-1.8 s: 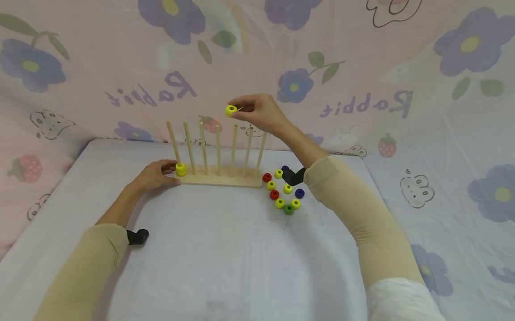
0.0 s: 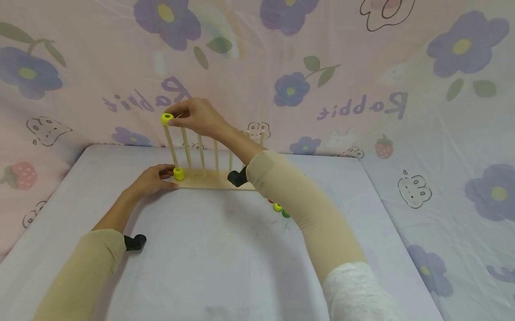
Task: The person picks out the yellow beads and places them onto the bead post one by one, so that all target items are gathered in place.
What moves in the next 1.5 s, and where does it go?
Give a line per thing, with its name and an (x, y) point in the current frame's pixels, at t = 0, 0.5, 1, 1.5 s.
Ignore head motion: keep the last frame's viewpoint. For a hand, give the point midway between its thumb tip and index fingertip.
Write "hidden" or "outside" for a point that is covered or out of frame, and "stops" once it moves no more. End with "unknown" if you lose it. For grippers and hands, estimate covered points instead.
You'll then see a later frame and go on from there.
yellow bead: (167, 119) (164, 125) (165, 127) (178, 168)

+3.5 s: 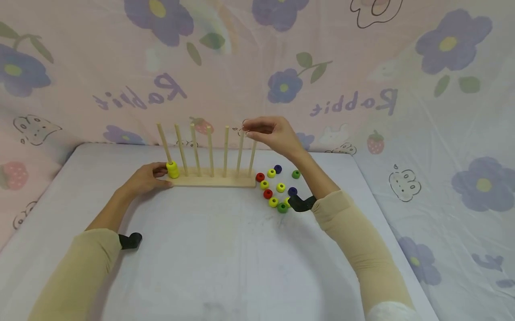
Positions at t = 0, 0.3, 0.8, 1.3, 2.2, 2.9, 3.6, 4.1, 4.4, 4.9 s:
yellow bead: (287, 202) (287, 202) (287, 202) (287, 202) (287, 202) (288, 202) (287, 191) (283, 176) (280, 167) (277, 145)
right hand: (247, 130) (263, 144) (279, 163) (288, 181) (295, 202) (291, 202) (290, 192) (286, 177) (284, 166) (280, 145)

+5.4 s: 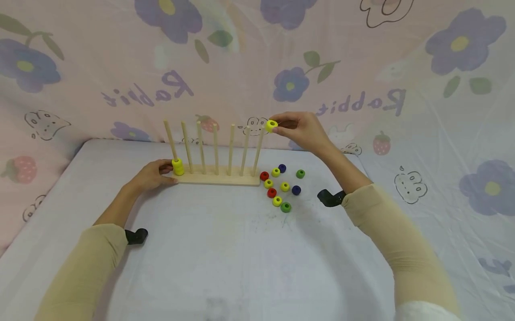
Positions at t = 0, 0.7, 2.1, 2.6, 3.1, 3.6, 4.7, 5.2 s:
yellow bead: (271, 125) (240, 117) (183, 112) (170, 113) (164, 117) (164, 122) (176, 159) (176, 159)
right hand: (274, 125) (241, 116) (184, 113) (171, 114) (164, 117) (165, 120) (190, 108) (220, 111)

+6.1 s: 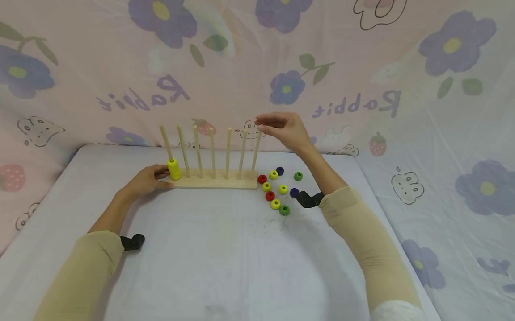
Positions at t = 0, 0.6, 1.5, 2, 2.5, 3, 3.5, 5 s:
yellow bead: (283, 190) (283, 190) (283, 190) (283, 190) (283, 189) (283, 188) (284, 180) (277, 140)
right hand: (260, 124) (281, 148) (288, 177) (287, 187) (284, 189) (284, 188) (286, 180) (279, 140)

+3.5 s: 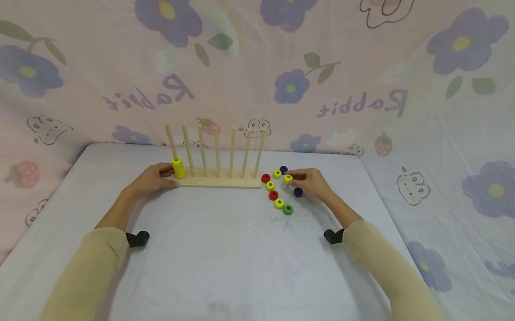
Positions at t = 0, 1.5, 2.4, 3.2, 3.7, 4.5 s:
yellow bead: (288, 179) (281, 139) (263, 117) (232, 115) (210, 117) (182, 114)
right hand: (290, 180) (283, 139) (263, 117) (231, 115) (210, 116) (179, 113)

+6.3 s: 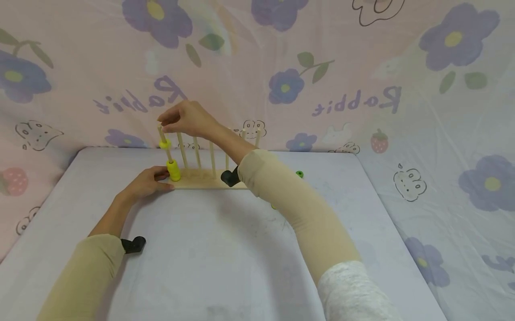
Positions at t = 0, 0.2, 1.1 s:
right hand: (160, 124) (161, 121) (200, 111)

